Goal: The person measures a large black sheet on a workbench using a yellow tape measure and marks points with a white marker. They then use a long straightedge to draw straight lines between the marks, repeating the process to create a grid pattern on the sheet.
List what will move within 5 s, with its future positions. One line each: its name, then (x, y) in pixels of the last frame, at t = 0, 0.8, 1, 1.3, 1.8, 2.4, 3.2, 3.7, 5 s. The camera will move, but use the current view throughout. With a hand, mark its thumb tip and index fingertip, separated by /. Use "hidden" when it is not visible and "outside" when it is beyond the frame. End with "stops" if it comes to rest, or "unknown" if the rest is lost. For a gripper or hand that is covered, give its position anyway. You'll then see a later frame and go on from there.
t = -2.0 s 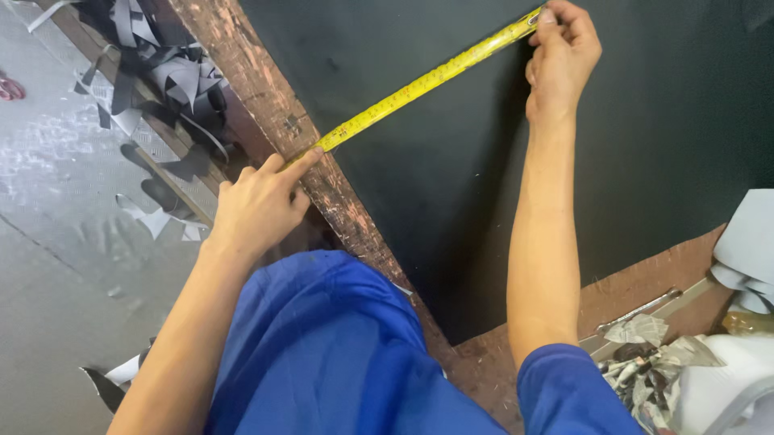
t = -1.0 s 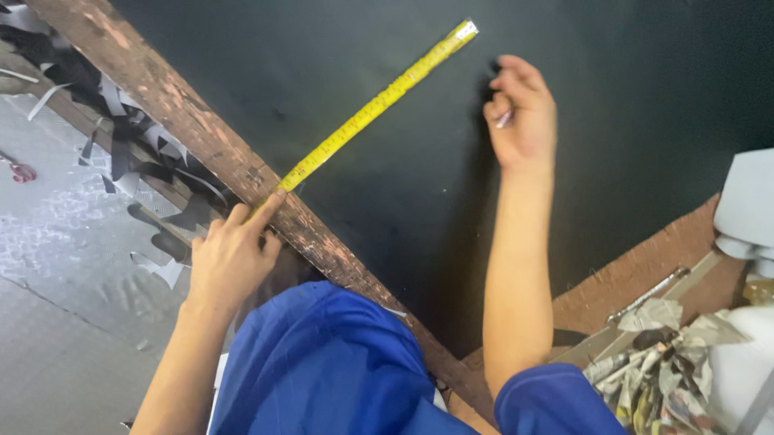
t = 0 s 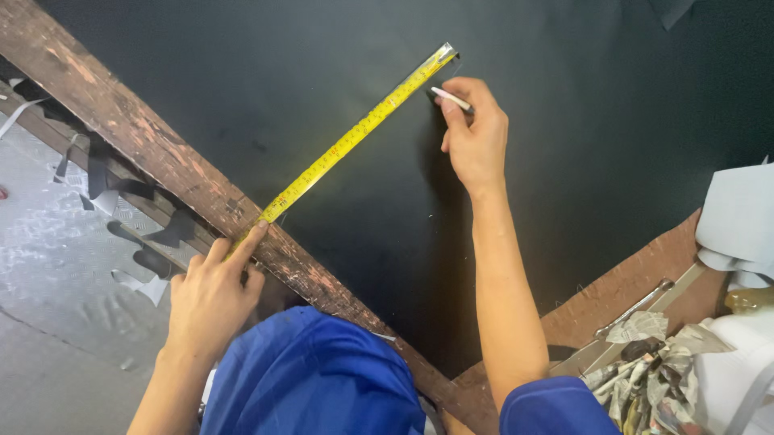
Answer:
yellow tape measure: (238, 245) (239, 248) (237, 249) (236, 249) (236, 244) (235, 243) (234, 247) (237, 242) (242, 229)
white marker: (451, 99) (459, 93) (450, 77) (445, 74) (439, 100) (427, 94) (429, 136) (415, 121) (454, 198)
left hand: (252, 274)/(259, 224) (251, 275)/(258, 226) (251, 275)/(258, 224) (252, 274)/(258, 224) (250, 271)/(257, 220) (249, 274)/(255, 222) (249, 272)/(256, 221) (248, 269)/(257, 221) (252, 257)/(261, 208)
right hand: (447, 100)/(446, 89) (459, 97)/(454, 84) (438, 91)/(430, 72) (430, 88)/(425, 69) (436, 94)/(437, 89) (429, 95)/(430, 89) (432, 130)/(431, 133) (413, 119)/(418, 117) (448, 199)/(446, 196)

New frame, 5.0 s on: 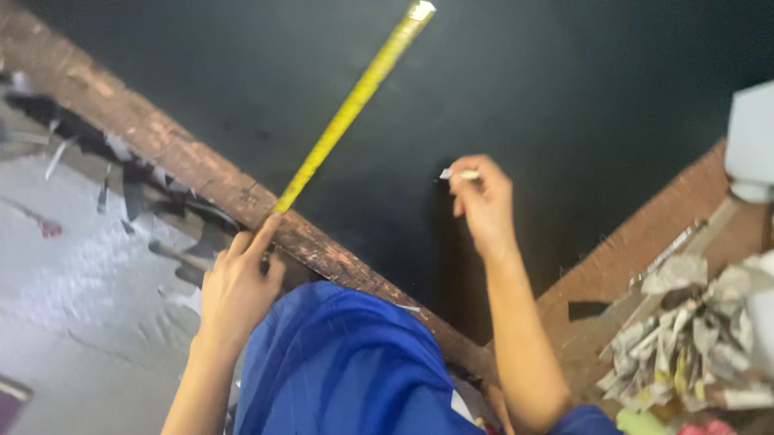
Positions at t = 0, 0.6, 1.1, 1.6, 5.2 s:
yellow tape measure: (261, 232) (285, 206) (272, 58) outside outside
white marker: (460, 174) (455, 275) (525, 164) (601, 41) hidden
long beige straightedge: hidden hidden hidden outside (437, 152)
left hand: (274, 257)/(276, 210) (318, 215)/(251, 131) (318, 91)/outside (310, 26)/outside unknown
right hand: (454, 176)/(452, 173) (455, 254)/(440, 248) (495, 189)/(492, 177) (534, 45)/outside (308, 314)/(341, 311)

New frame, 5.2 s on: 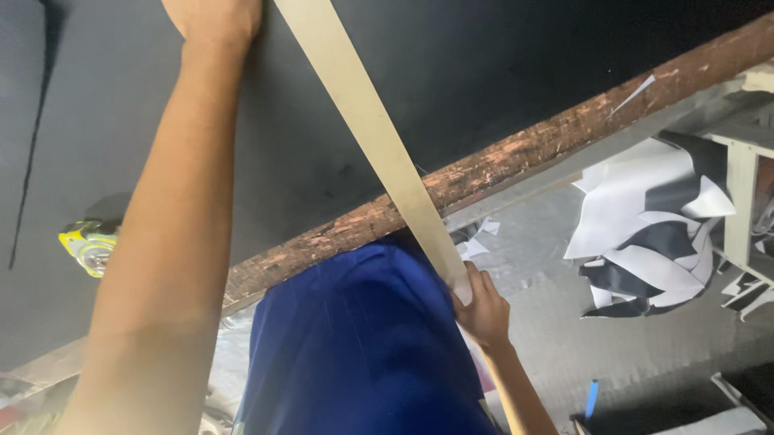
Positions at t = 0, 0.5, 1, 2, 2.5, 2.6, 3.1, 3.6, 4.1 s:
white marker: hidden hidden (478, 169) outside (475, 206) (475, 233) (472, 246) (623, 21) outside
long beige straightedge: (351, 97) (355, 93) (345, 58) (354, 57) (357, 57) (348, 61) (322, 65) (372, 1) outside
right hand: (447, 291)/(467, 261) (453, 291)/(472, 262) (477, 168)/(466, 164) outside (477, 227)/(473, 212) (457, 247)/(464, 224) (441, 275)/(463, 244) (601, 93)/(603, 35) outside

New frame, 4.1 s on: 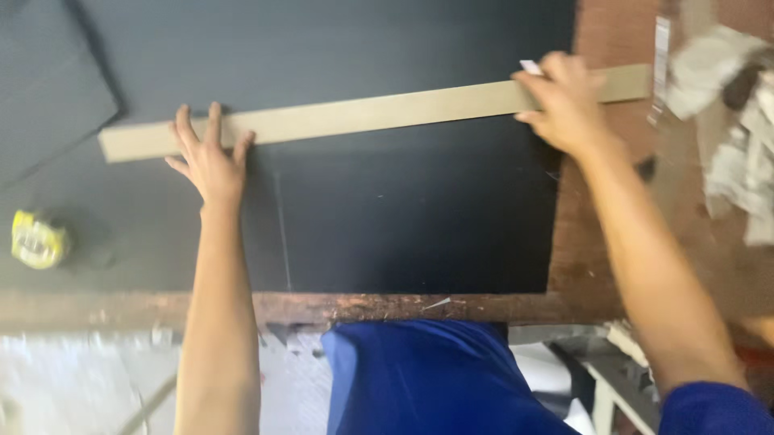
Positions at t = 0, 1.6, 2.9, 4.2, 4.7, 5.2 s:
yellow tape measure: (39, 240) (39, 240) (39, 240) (39, 240) (96, 240) (143, 324)
white marker: (531, 68) (629, 42) (616, 42) (633, 17) (460, 282) hidden
long beige straightedge: (377, 114) (373, 77) (359, 77) (423, 57) (339, 78) (339, 78)
left hand: (257, 132)/(217, 102) (229, 93)/(196, 75) (212, 84)/(183, 67) unknown
right hand: (520, 121)/(519, 75) (602, 71)/(611, 36) (600, 84)/(610, 45) (609, 71)/(622, 31) (456, 268)/(451, 280) (394, 306)/(379, 310)

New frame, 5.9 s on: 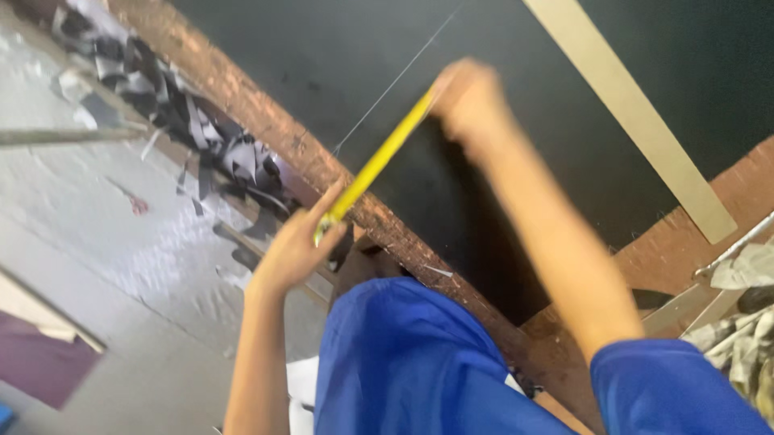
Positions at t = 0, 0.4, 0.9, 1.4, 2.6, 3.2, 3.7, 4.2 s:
yellow tape measure: (327, 227) (302, 173) (309, 176) (308, 171) (294, 166) (295, 167) (308, 169) outside
left hand: (343, 229)/(336, 185) (317, 182)/(317, 153) (324, 179)/(322, 155) (320, 175)/(319, 153) (309, 170)/(309, 148) (309, 172)/(309, 151) (318, 175)/(300, 129) (307, 18)/outside

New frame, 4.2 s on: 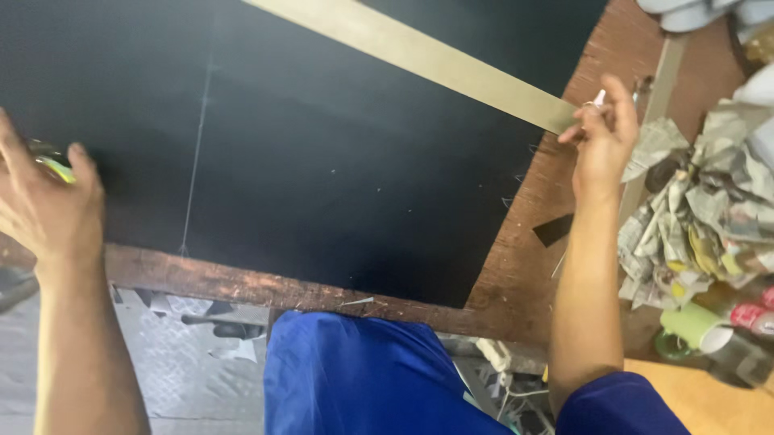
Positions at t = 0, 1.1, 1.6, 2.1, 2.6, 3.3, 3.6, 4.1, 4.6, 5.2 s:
yellow tape measure: (51, 167) (43, 146) stops
white marker: (597, 101) (571, 149) (574, 153) (572, 154) (568, 159) (568, 167) (571, 160) (581, 166) (578, 163) (575, 163)
long beige straightedge: (405, 48) (368, 55) (369, 52) (356, 56) (353, 69) (368, 68) (327, 48) (374, 69) (378, 66) (371, 63)
left hand: (79, 171)/(1, 128) (155, 6)/outside outside outside unknown
right hand: (587, 108)/(599, 83) (554, 138)/(569, 113) (555, 146)/(572, 119) (548, 152)/(569, 124) (544, 151)/(567, 119) (540, 156)/(561, 125) (544, 155)/(564, 128) (556, 165)/(574, 138) (553, 162)/(570, 136) (547, 155)/(565, 125)

